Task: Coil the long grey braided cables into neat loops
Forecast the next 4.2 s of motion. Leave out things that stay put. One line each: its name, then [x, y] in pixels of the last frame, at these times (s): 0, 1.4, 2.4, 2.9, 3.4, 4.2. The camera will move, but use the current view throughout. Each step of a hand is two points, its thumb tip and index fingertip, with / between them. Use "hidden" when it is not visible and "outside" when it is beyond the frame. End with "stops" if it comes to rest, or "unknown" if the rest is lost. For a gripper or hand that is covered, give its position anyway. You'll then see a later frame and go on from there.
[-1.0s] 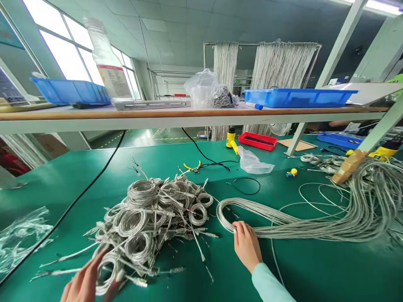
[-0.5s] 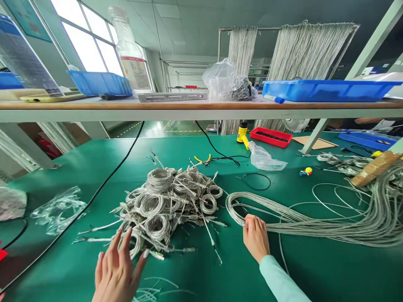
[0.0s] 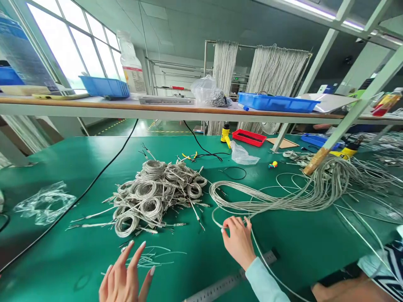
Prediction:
long grey braided cable: [236, 228] [222, 243] [222, 222] stops
left hand: [151, 270]/[145, 244] [136, 264]/[127, 245] [131, 208]/[123, 207] [131, 205]/[125, 204] [132, 204]/[126, 202] [134, 201]/[128, 199]
right hand: [226, 227]/[225, 228] [221, 243]/[219, 235] [164, 211]/[185, 192] [165, 209]/[184, 190] [165, 205]/[185, 189] [166, 204]/[184, 188]

